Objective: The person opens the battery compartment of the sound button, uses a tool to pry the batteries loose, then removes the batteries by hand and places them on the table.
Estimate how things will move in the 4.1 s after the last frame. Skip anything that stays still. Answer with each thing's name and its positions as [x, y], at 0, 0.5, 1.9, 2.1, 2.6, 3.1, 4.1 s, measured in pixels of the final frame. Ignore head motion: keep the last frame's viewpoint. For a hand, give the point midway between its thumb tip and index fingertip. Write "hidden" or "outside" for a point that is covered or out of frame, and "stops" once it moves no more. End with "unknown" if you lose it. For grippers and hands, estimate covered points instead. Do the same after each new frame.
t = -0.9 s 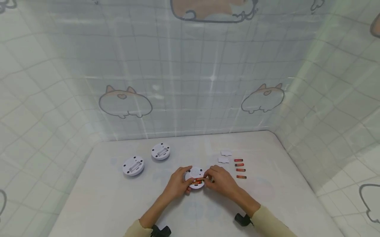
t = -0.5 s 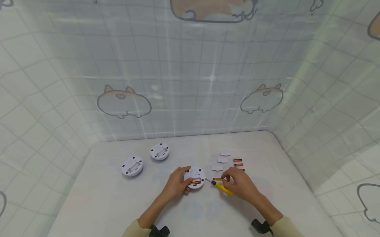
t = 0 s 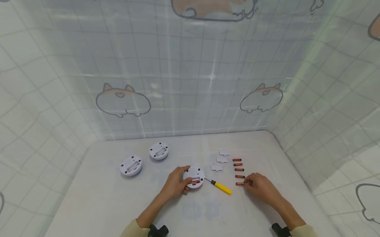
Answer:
round white sound button: [194, 177] [194, 178] [193, 178] [194, 178] [194, 178] [192, 178] [168, 173]
orange and black battery: [195, 182] [195, 182] [195, 182] [195, 182] [196, 184] [198, 183] [242, 189]
left hand: [186, 175] [186, 175] [186, 176] [186, 175] [187, 176] [184, 175] [159, 171]
right hand: [241, 187] [242, 187] [192, 186] [191, 187] [190, 187] [194, 185] [240, 192]

